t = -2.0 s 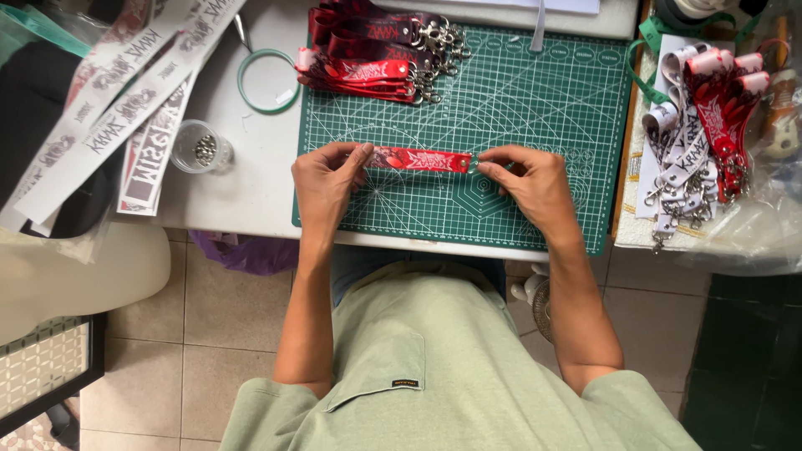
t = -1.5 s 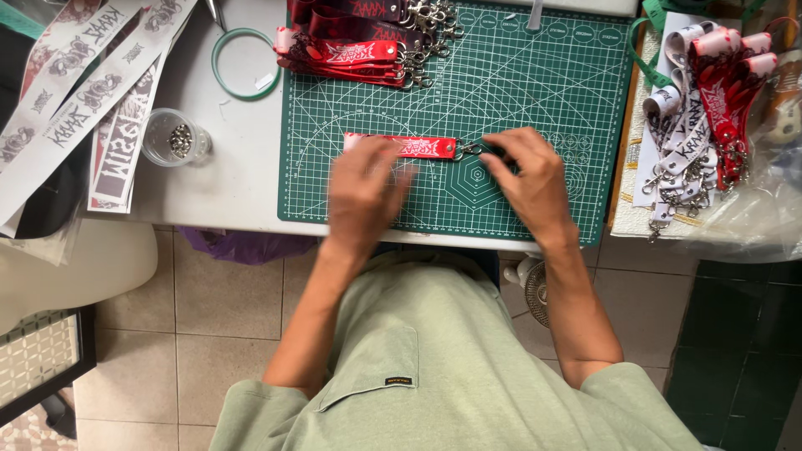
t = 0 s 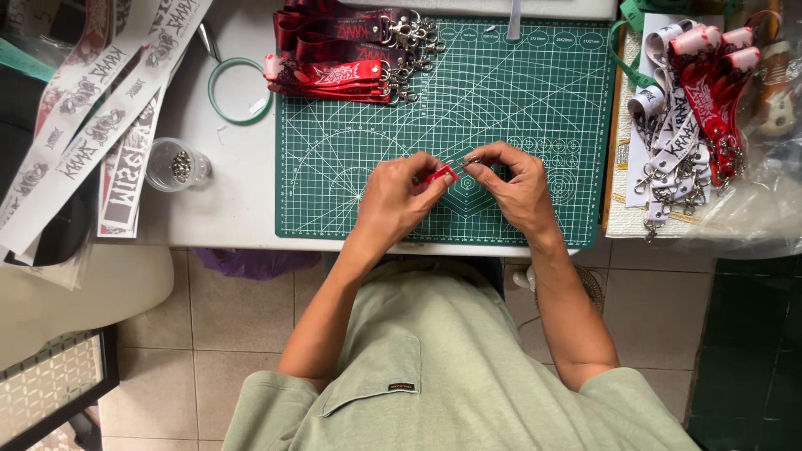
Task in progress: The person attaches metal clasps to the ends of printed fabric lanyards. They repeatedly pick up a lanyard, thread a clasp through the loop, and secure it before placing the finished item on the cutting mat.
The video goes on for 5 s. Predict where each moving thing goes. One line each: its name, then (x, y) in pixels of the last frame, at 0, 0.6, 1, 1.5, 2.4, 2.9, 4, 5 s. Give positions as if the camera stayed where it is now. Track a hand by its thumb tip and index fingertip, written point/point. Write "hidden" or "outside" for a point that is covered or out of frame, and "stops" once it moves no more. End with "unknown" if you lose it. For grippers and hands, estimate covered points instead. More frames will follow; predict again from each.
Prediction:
red printed lanyard with metal clasp: (426, 182) (428, 186) (442, 169) (393, 149) (337, 74) stops
red printed lanyard with metal clasp: (707, 103) (707, 103) (707, 103) (707, 103) (707, 103) (707, 103) (485, 143) (398, 151)
left hand: (449, 178)/(440, 176) (450, 181)/(449, 183) (424, 177)/(426, 179) (348, 146)/(352, 141) (246, 64)/(247, 52) (321, 95)/(316, 99) (469, 168)/(497, 156) (382, 156)/(400, 165)
right hand: (467, 168)/(466, 159) (478, 161)/(469, 159) (500, 139)/(498, 135) (472, 149)/(472, 145) (423, 65)/(424, 52) (551, 151)/(551, 133) (498, 167)/(508, 134) (465, 155)/(459, 145)

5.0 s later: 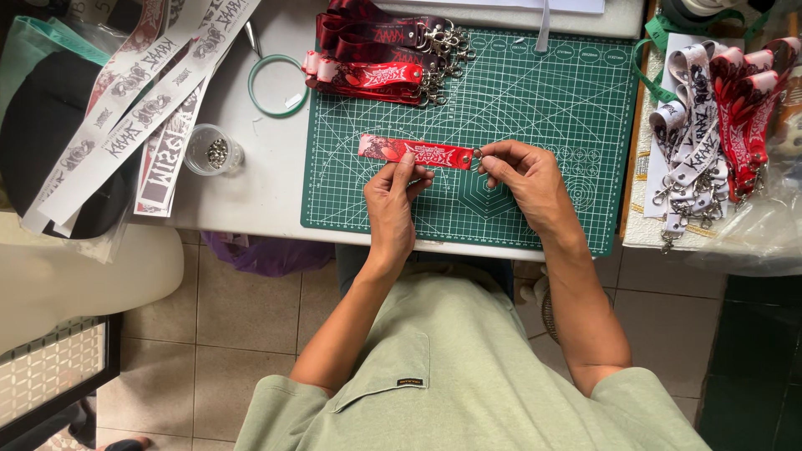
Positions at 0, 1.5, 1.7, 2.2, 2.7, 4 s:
red printed lanyard with metal clasp: (420, 153) (410, 177) (407, 179) (404, 197) (420, 186) (422, 180)
left hand: (405, 157)/(421, 167) (453, 185)/(452, 167) (447, 177)/(449, 165) (449, 187)/(453, 172) (456, 194)/(463, 184) (452, 181)/(459, 168)
right hand: (486, 160)/(479, 151) (468, 175)/(467, 164) (460, 183)/(466, 170) (455, 209)/(449, 202) (477, 187)/(471, 180) (472, 192)/(475, 187)

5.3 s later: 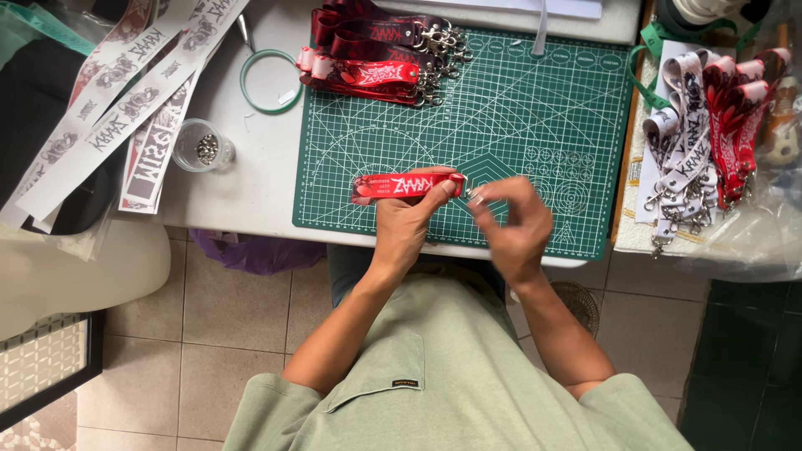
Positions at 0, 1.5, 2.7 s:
red printed lanyard with metal clasp: (409, 185) (395, 132) (359, 66)
left hand: (449, 186)/(453, 172) (354, 125)/(356, 118) (393, 137)/(362, 140)
right hand: (469, 202)/(481, 195) (453, 143)/(451, 134) (713, 191)/(728, 176)

